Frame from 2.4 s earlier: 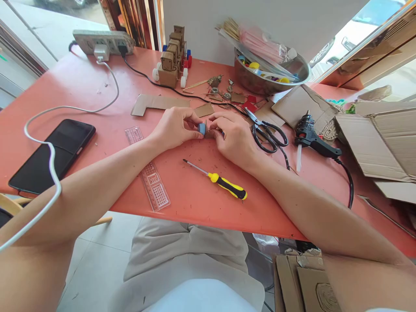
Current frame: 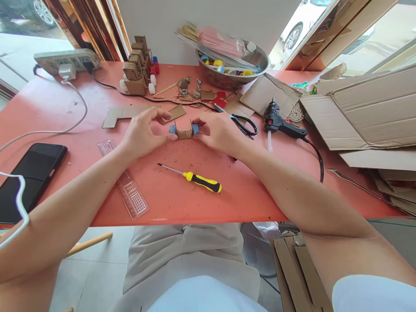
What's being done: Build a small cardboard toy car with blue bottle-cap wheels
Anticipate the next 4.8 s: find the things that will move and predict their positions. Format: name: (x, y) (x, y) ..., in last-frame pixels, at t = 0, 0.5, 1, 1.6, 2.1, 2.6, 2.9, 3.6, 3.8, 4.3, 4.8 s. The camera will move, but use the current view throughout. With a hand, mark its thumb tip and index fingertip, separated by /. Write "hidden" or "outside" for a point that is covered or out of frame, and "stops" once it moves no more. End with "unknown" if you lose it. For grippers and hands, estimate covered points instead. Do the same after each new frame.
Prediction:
left hand: (175, 134)/(173, 122) (187, 127)/(191, 136) (186, 127)/(187, 137) (185, 128)/(186, 138) (187, 130)/(189, 137) (187, 128)/(190, 137) (182, 131)/(182, 120) (171, 136)/(170, 126) stops
right hand: (192, 134)/(187, 129) (192, 132)/(185, 131) (193, 132)/(188, 130) (195, 132)/(189, 129) (195, 130)/(187, 130) (197, 131)/(187, 129) (194, 137)/(184, 120) (194, 135)/(186, 129) stops

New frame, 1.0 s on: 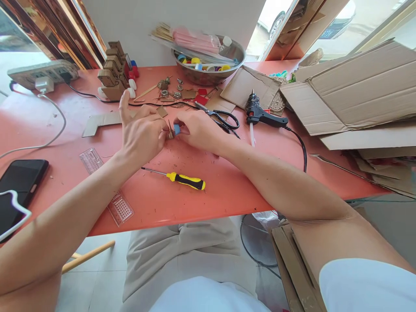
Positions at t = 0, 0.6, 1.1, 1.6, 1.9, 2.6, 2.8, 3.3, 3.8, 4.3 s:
left hand: (167, 128)/(170, 139) (167, 129)/(170, 139) (169, 131)/(173, 138) (169, 129)/(174, 138) (164, 132)/(164, 122) (155, 139)/(154, 129) (155, 139)/(154, 131) (155, 139)/(155, 131) (155, 139)/(155, 131) (155, 142)/(152, 123)
right hand: (177, 133)/(172, 131) (179, 133)/(173, 130) (178, 130)/(171, 131) (181, 131)/(172, 130) (178, 137)/(167, 121) (178, 135)/(170, 130) (178, 135)/(169, 131) (178, 135)/(170, 131) (179, 136)/(170, 131) (181, 138)/(172, 126)

